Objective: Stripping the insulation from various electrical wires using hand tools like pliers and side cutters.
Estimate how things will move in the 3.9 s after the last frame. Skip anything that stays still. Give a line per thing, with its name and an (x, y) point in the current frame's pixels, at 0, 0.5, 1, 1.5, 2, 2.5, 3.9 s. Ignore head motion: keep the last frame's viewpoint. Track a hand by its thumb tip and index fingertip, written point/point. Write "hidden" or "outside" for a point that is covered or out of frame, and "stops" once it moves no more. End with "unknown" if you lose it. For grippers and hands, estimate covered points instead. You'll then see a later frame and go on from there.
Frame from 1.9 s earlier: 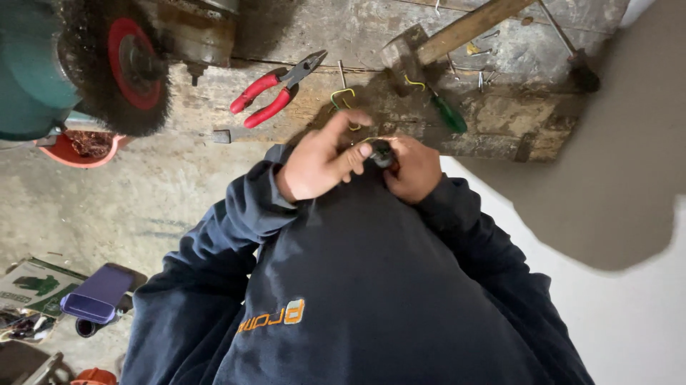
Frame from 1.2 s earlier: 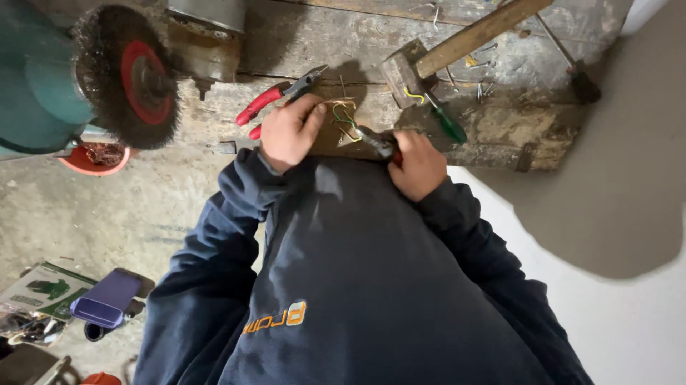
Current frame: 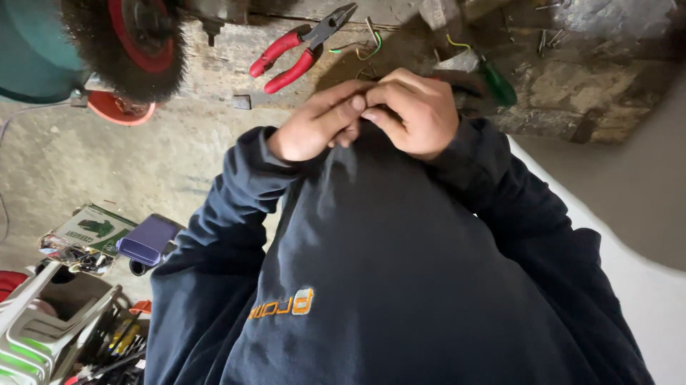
short yellow-green wire: hidden (379, 115) (377, 127) (372, 130) (386, 125) stops
left hand: (358, 101)/(378, 93) (363, 123)/(363, 113) (367, 136)/(361, 128) (361, 136)/(358, 132) (364, 134)/(358, 127) (373, 139)/(363, 130) (362, 134)/(355, 127)
right hand: (364, 112)/(370, 101) (389, 103)/(399, 109) (380, 136)/(390, 127) (373, 135)/(382, 113) (397, 122)/(402, 130) (405, 117)/(416, 136) (399, 128)/(419, 110)

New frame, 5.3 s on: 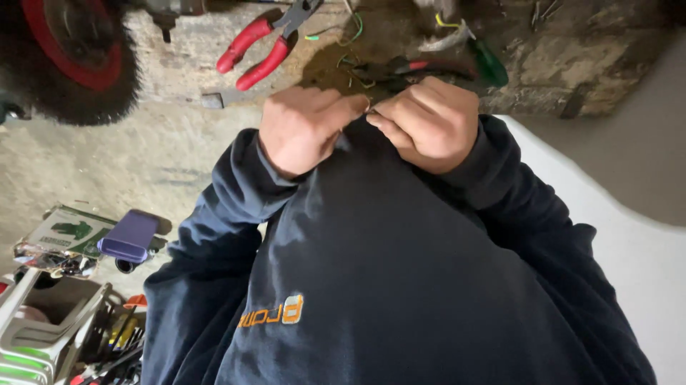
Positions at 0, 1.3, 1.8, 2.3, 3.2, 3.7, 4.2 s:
black and red side cutters: (411, 72) (416, 139) (407, 141) (405, 140) (391, 176) (444, 176) (397, 74)
short yellow-green wire: (369, 107) (398, 150) (401, 162) (398, 156) (385, 210) (307, 200) (317, 139)
left hand: (340, 117)/(361, 102) (381, 161)/(384, 172) (387, 168)/(389, 177) (381, 164)/(384, 177) (369, 221)/(347, 215) (296, 215)/(286, 218) (306, 142)/(310, 137)
right hand: (375, 114)/(387, 112) (409, 148)/(408, 123) (383, 158)/(395, 113) (383, 150)/(391, 111) (375, 172)/(380, 154) (410, 169)/(420, 165) (407, 97)/(404, 48)

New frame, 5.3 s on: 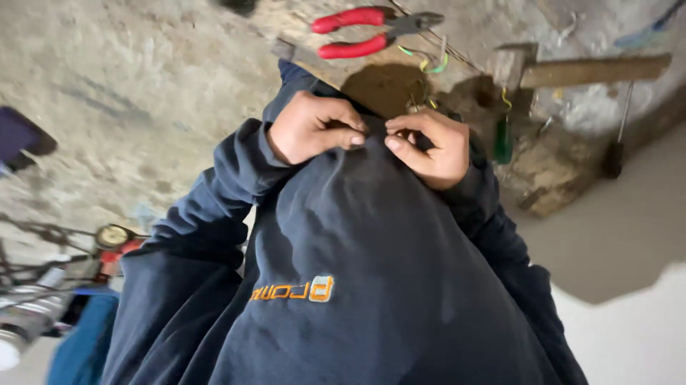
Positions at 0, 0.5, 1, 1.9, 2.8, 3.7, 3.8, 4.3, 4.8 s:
short brown wire: hidden hidden hidden hidden (397, 95) (425, 149) (422, 148) (412, 132) (428, 113)
left hand: (359, 140)/(358, 130) (217, 92)/(211, 85) outside (327, 50)/(332, 17) (388, 98)/(385, 88) (411, 112)/(428, 88) (426, 138)/(431, 118) (401, 134)/(399, 127) (429, 100)/(434, 92)
right hand: (389, 143)/(392, 127) (362, 126)/(359, 117) (385, 112)/(387, 100) (370, 124)/(373, 115) (396, 101)/(408, 91) (435, 150)/(443, 154) (425, 148)/(432, 150) (414, 137)/(424, 135) (428, 117)/(438, 116)

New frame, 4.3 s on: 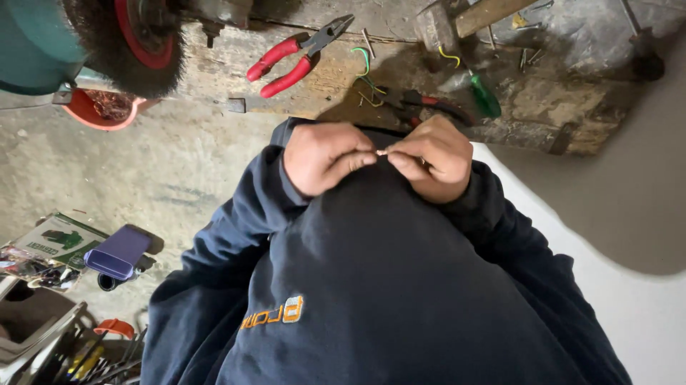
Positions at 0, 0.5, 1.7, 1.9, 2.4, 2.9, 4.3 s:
short brown wire: (382, 153) (392, 129) hidden hidden hidden (410, 149) (398, 163)
left hand: (371, 160)/(369, 153) (384, 120)/(388, 110) (397, 152)/(408, 135) (399, 157)/(410, 136) (404, 149)/(412, 145) (405, 160)/(405, 166) (394, 172)/(391, 165)
right hand: (387, 156)/(393, 152) (396, 131)/(404, 127) (400, 153)/(386, 147) (408, 156)/(387, 150) (404, 145)/(390, 128) (425, 158)/(419, 146) (411, 175)/(403, 166)

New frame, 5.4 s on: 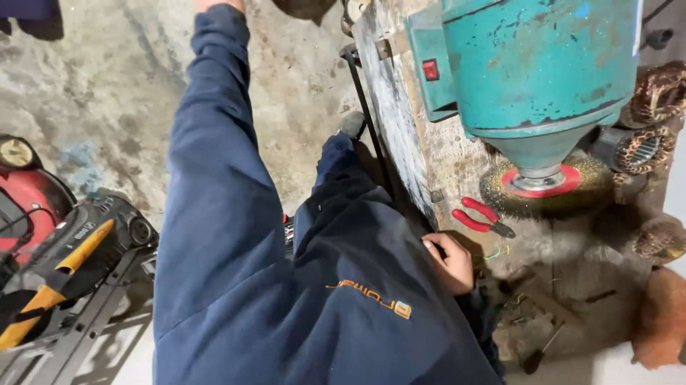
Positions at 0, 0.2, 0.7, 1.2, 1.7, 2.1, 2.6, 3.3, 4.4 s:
blue wire: hidden hidden hidden (560, 221) (537, 258) (503, 317) (512, 311) (516, 297) (402, 196)
long yellow-green wire: hidden hidden hidden (558, 227) (535, 266) (517, 333) (513, 313) (503, 309) hidden
long brown wire: hidden hidden hidden hidden hidden hidden (545, 317) hidden (491, 368)
black cable sheath: hidden hidden hidden (579, 223) (597, 251) (554, 305) (572, 286) (558, 301) hidden
left hand: (265, 4)/(264, 2) (323, 78)/(322, 74) (378, 193)/(375, 186) (394, 220)/(398, 215) (502, 243)/(533, 230) (553, 342)/(554, 340) (525, 327)/(508, 323) (538, 282)/(510, 293) (382, 169)/(356, 194)
right hand: (426, 243)/(426, 239) (417, 237)/(418, 233) (499, 240)/(500, 239) (577, 229)/(573, 240) (560, 273)/(555, 264) (520, 303)/(521, 291) (538, 370)/(527, 334) (496, 345)/(500, 334) outside

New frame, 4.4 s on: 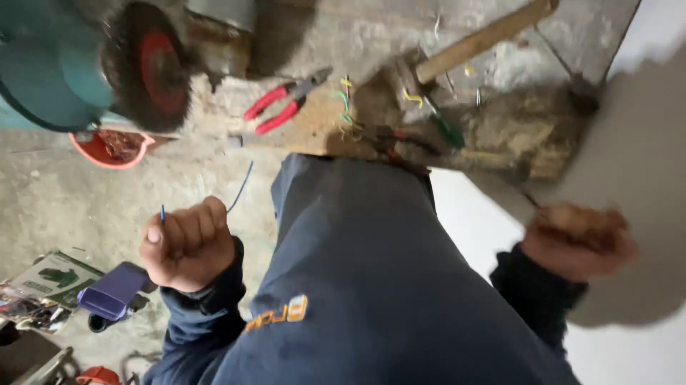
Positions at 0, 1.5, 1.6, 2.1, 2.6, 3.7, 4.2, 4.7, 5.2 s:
blue wire: (230, 203) (360, 90) stops
long yellow-green wire: hidden (349, 198) (354, 199) (182, 171) (387, 152) (351, 82) (365, 137) (376, 154) (393, 124)
long brown wire: (533, 201) (436, 191) (432, 194) (511, 196) (436, 185) (427, 143) (390, 129) (394, 138) (386, 135)
black cable sheath: hidden (395, 190) (397, 192) (484, 172) (386, 190) (381, 39) stops
left hand: (149, 232)/(177, 251) (358, 212)/(329, 208) (363, 199)/(345, 199) (257, 198)/(279, 200) (383, 179)/(412, 151) (351, 108)/(352, 79) (370, 165)/(371, 147) (367, 157)/(370, 152) (366, 152)/(372, 147)
right hand: (625, 229)/(594, 245) (495, 204)/(487, 213) (491, 205)/(476, 212) (572, 211)/(542, 218) (518, 164)/(497, 184) (449, 149)/(436, 160) (378, 142)/(373, 132) (366, 157)/(374, 132) (416, 109)/(404, 114)

